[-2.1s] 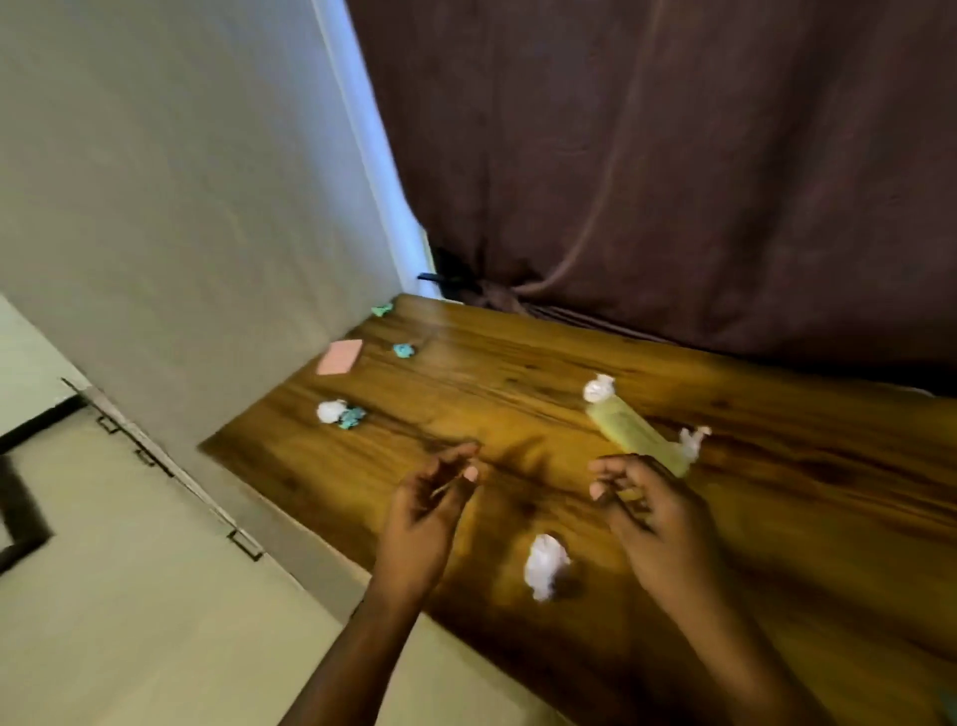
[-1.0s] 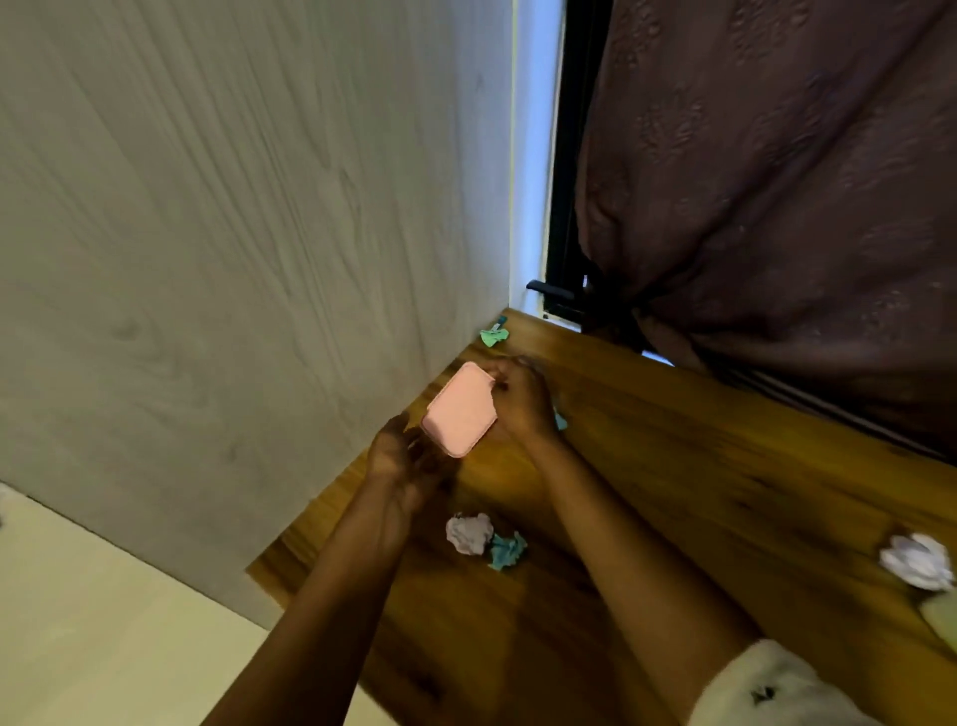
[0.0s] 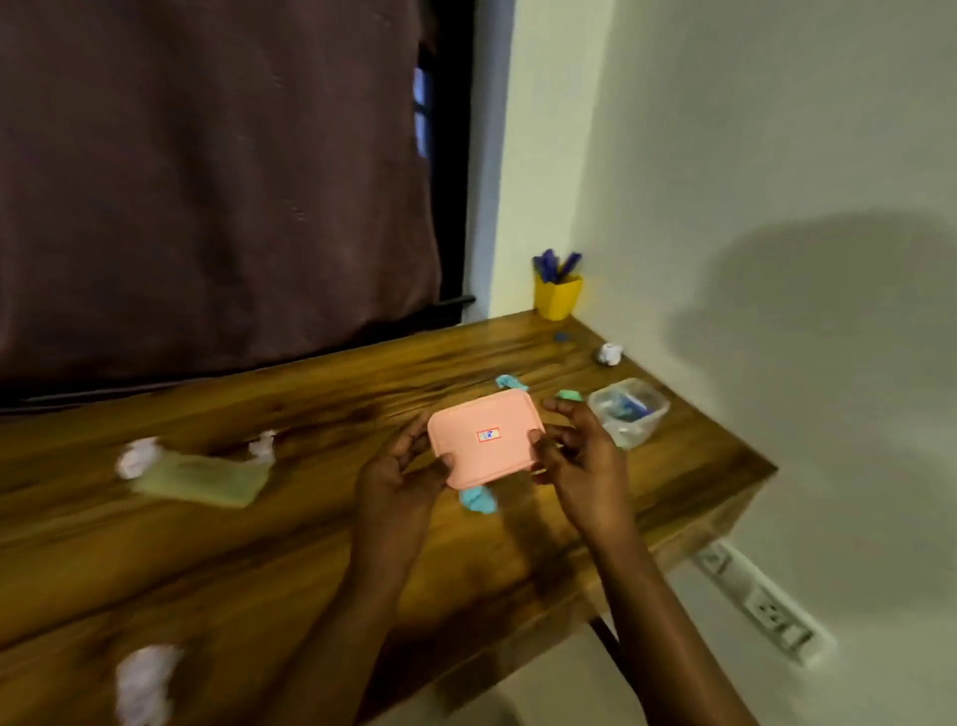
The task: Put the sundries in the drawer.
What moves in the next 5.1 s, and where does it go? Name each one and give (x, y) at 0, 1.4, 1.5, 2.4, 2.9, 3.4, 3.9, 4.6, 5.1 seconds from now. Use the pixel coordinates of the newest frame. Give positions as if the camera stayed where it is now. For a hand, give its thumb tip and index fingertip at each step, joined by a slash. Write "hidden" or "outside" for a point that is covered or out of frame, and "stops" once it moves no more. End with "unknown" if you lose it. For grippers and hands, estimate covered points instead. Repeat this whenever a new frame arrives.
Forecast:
pink plastic lid: (486, 437) (636, 394) (645, 390) (517, 400) outside outside stops
clear plastic container: (628, 413) (628, 413) (628, 413) (309, 536) outside outside stops
left hand: (453, 456)/(432, 409) (614, 377)/(594, 353) (617, 370)/(597, 343) (488, 420)/(461, 398) outside outside outside outside unknown
right hand: (533, 432)/(539, 400) (637, 373)/(627, 357) (651, 357)/(642, 337) (543, 400)/(546, 367) outside/(7, 535) outside outside outside outside

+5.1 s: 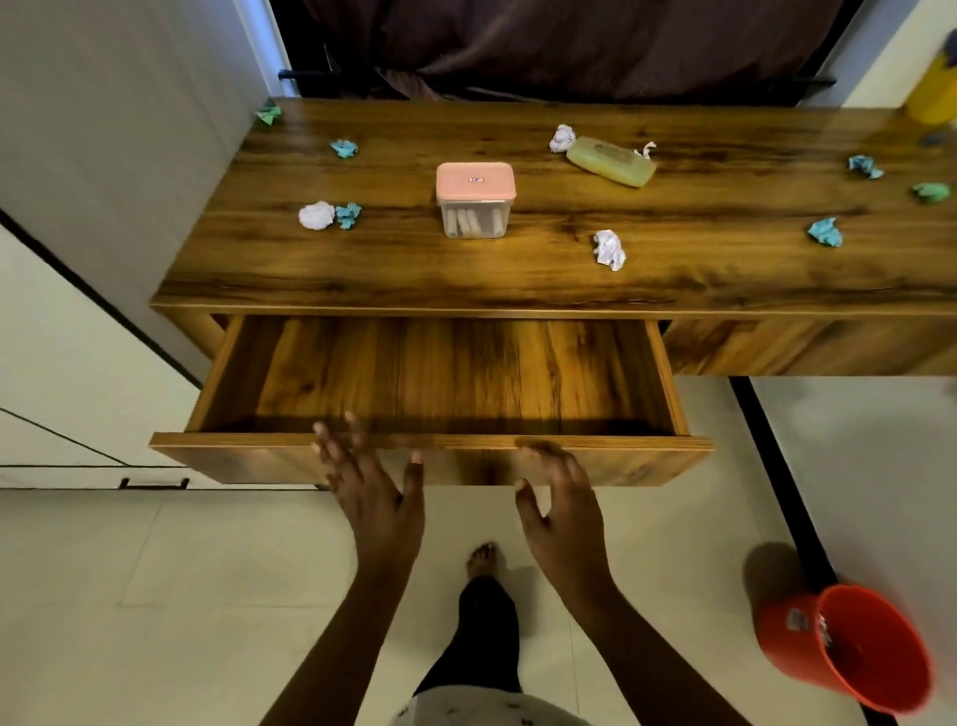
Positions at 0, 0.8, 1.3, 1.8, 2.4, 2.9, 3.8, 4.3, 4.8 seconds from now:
pink plastic lid: (476, 181) (476, 181) (515, 269) (608, 463) (634, 462) stops
clear plastic container: (476, 216) (476, 216) (512, 310) hidden hidden hidden hidden hidden hidden
yellow-green pencil case: (610, 162) (610, 162) (610, 162) (610, 162) (610, 162) (610, 162) (622, 201) (681, 309) (592, 386)
left hand: (414, 452)/(355, 415) (438, 213)/(422, 198) (487, 277)/(471, 246) (588, 479)/(568, 466) (534, 481)/(507, 487) (537, 279)/(516, 256) (535, 223)/(516, 200) (545, 286)/(527, 272) (546, 383)/(531, 366)
right hand: (521, 475)/(524, 445) (506, 216)/(525, 202) (539, 276)/(554, 257) (645, 469)/(652, 451) (580, 481)/(570, 444) (622, 249)/(618, 244) (631, 215)/(642, 181) (674, 323)/(678, 283) (609, 401)/(590, 362)

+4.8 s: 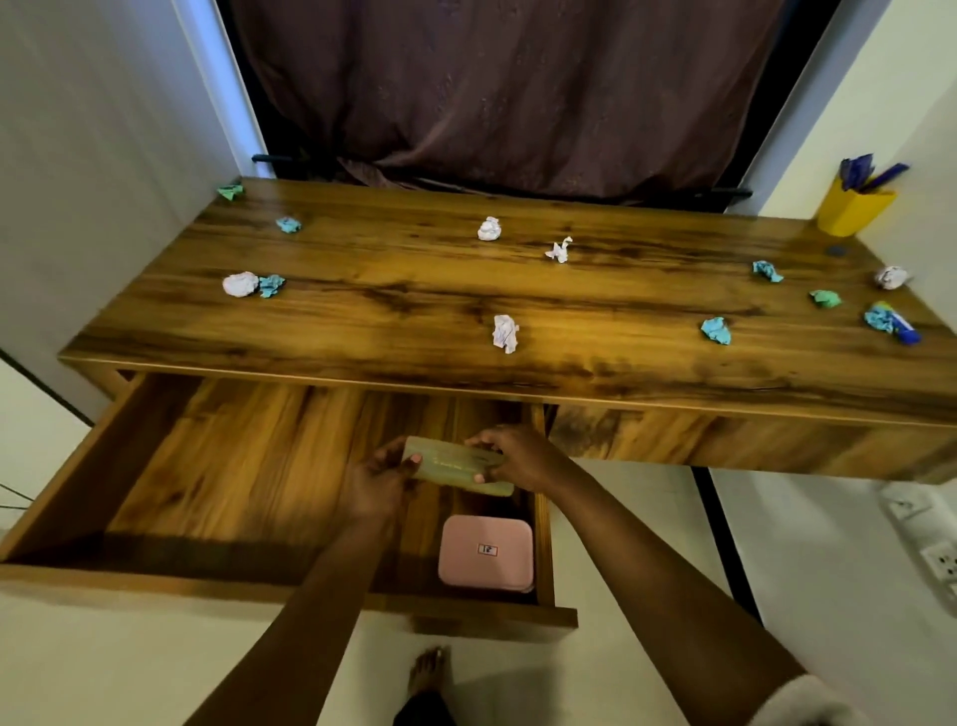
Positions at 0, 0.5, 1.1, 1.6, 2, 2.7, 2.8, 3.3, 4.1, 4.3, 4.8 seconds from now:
yellow-green pencil case: (458, 466) (462, 502) stops
blue and yellow glue stick: (897, 322) (897, 322) (897, 322) (897, 322) (897, 322) (941, 329) (946, 346) (691, 432) (385, 548) (390, 553) (403, 565)
left hand: (418, 458)/(411, 440) (435, 502)/(427, 495) (552, 410)/(549, 389) (810, 366)/(810, 348) (828, 326)/(814, 304) (817, 328)/(808, 314) (809, 342)/(806, 329) (672, 422)/(678, 399) (318, 561)/(315, 552) (315, 561)/(314, 548) (255, 480)/(236, 462)
right hand: (475, 481)/(467, 440) (501, 491)/(488, 483) (627, 434)/(615, 419) (870, 380)/(875, 373) (891, 340)/(923, 323) (948, 338)/(956, 338) (952, 354)/outside (721, 466)/(717, 456) (389, 552)/(356, 534) (385, 563)/(382, 574) (348, 423)/(339, 419)

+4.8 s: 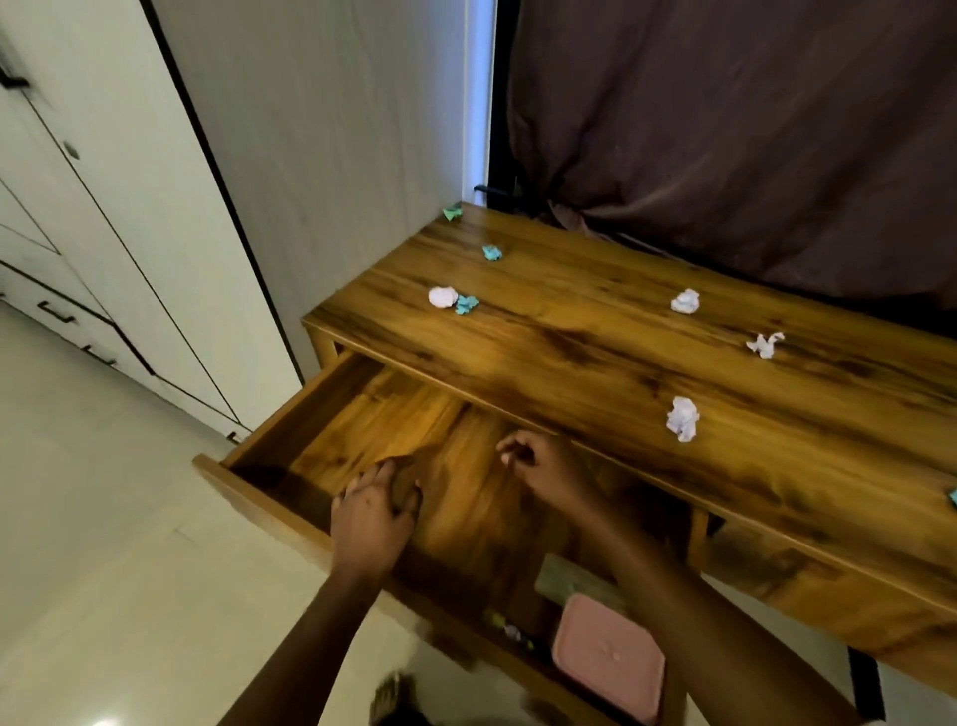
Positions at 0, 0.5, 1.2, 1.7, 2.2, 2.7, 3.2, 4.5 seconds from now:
small teal and white tube: hidden hidden hidden (455, 216) (474, 203) (460, 418) (493, 528) (523, 616)
left hand: (418, 482)/(405, 458) (392, 312)/(388, 295) (412, 270)/(415, 260) (412, 268)/(417, 256) (408, 266)/(414, 262) (388, 363)/(393, 346) (477, 530)/(493, 514) (512, 568)/(530, 568)
right hand: (506, 459)/(497, 451) (478, 295)/(475, 287) (459, 219)/(457, 213) (465, 220)/(459, 215) (483, 215)/(484, 209) (465, 422)/(478, 396) (546, 533)/(547, 527) (619, 626)/(646, 595)

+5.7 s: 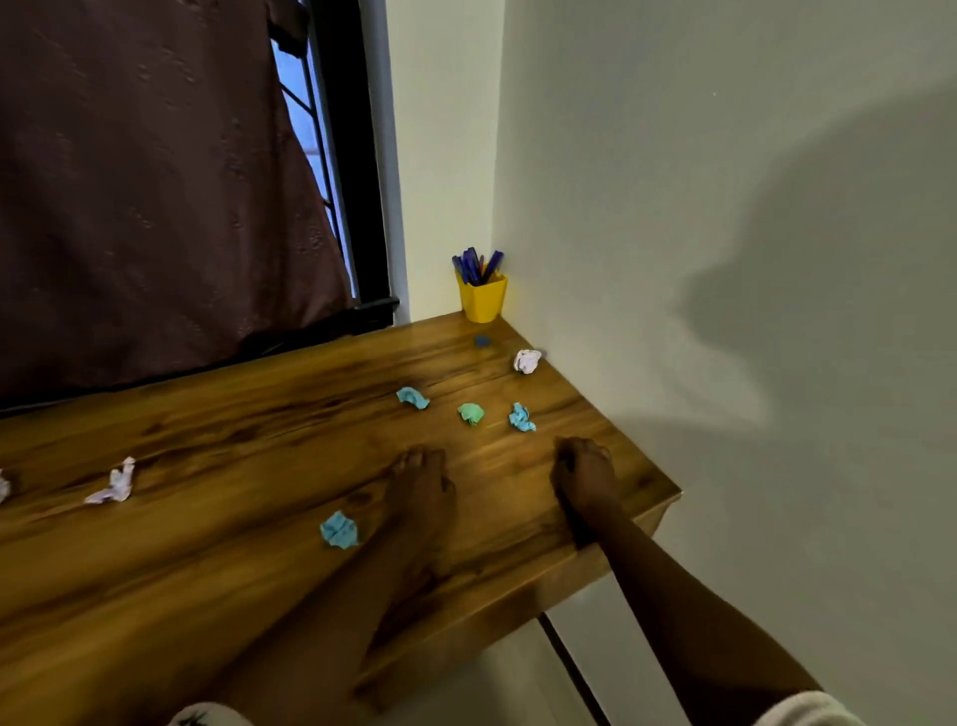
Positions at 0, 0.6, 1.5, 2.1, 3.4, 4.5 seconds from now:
small dark blue sharpener: (481, 341) (473, 378) (445, 501) hidden hidden hidden
left hand: (448, 477)/(442, 449) (450, 438)/(437, 410) (416, 540)/(417, 512) unknown
right hand: (561, 452)/(561, 443) (479, 344)/(476, 331) (439, 522)/(448, 463) unknown

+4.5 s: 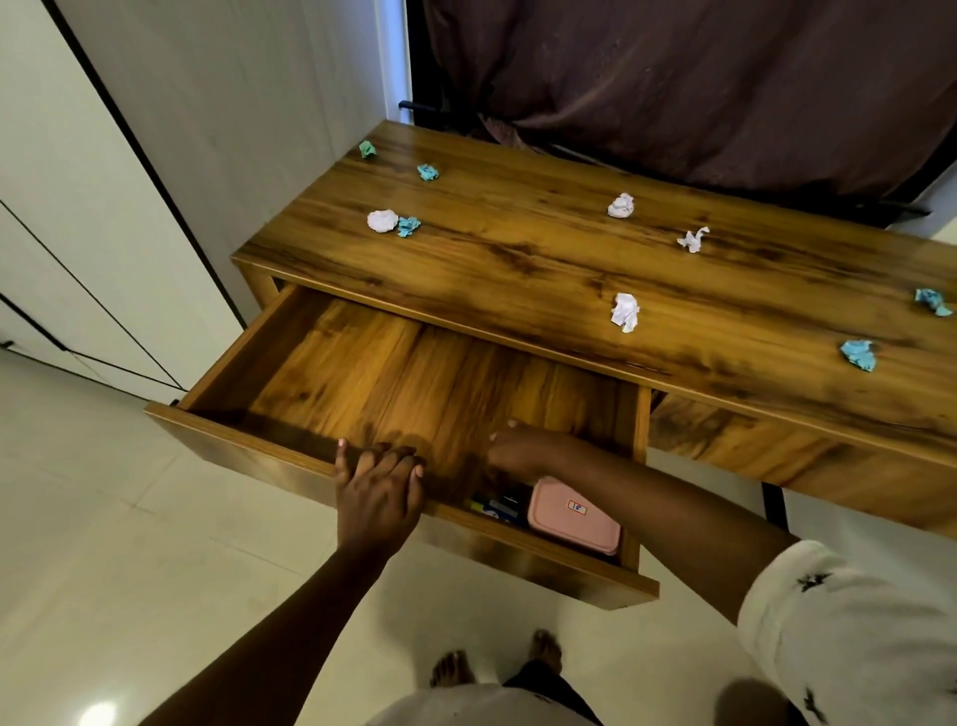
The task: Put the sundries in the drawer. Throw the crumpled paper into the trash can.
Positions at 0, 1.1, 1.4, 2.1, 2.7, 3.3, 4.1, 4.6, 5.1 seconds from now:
wooden drawer: (411, 427) (446, 376) (464, 376) (409, 377) (409, 377) hidden hidden hidden hidden
crumpled teal paper: (408, 226) (408, 226) (408, 226) (408, 226) (399, 200) (327, 212) (337, 194) (343, 183) (412, 184)
crumpled white paper: (383, 220) (383, 220) (383, 220) (383, 220) (383, 220) (376, 184) (357, 178) (344, 174) (416, 180)
crumpled green paper: (366, 148) (366, 148) (366, 148) (366, 148) (366, 148) (366, 148) (351, 154) (349, 171) hidden
left hand: (416, 465)/(414, 465) (489, 398)/(475, 335) (464, 348)/(473, 281) (443, 297)/(441, 278) (346, 183)/(361, 182) (333, 175)/(336, 180) unknown
right hand: (513, 473)/(500, 470) (527, 418)/(557, 370) (540, 376)/(544, 314) (471, 287)/(477, 269) (388, 202)/(398, 195) (379, 185)/(372, 171) (356, 151)/(355, 146) (418, 177)/(416, 163) (425, 164)/(426, 177)

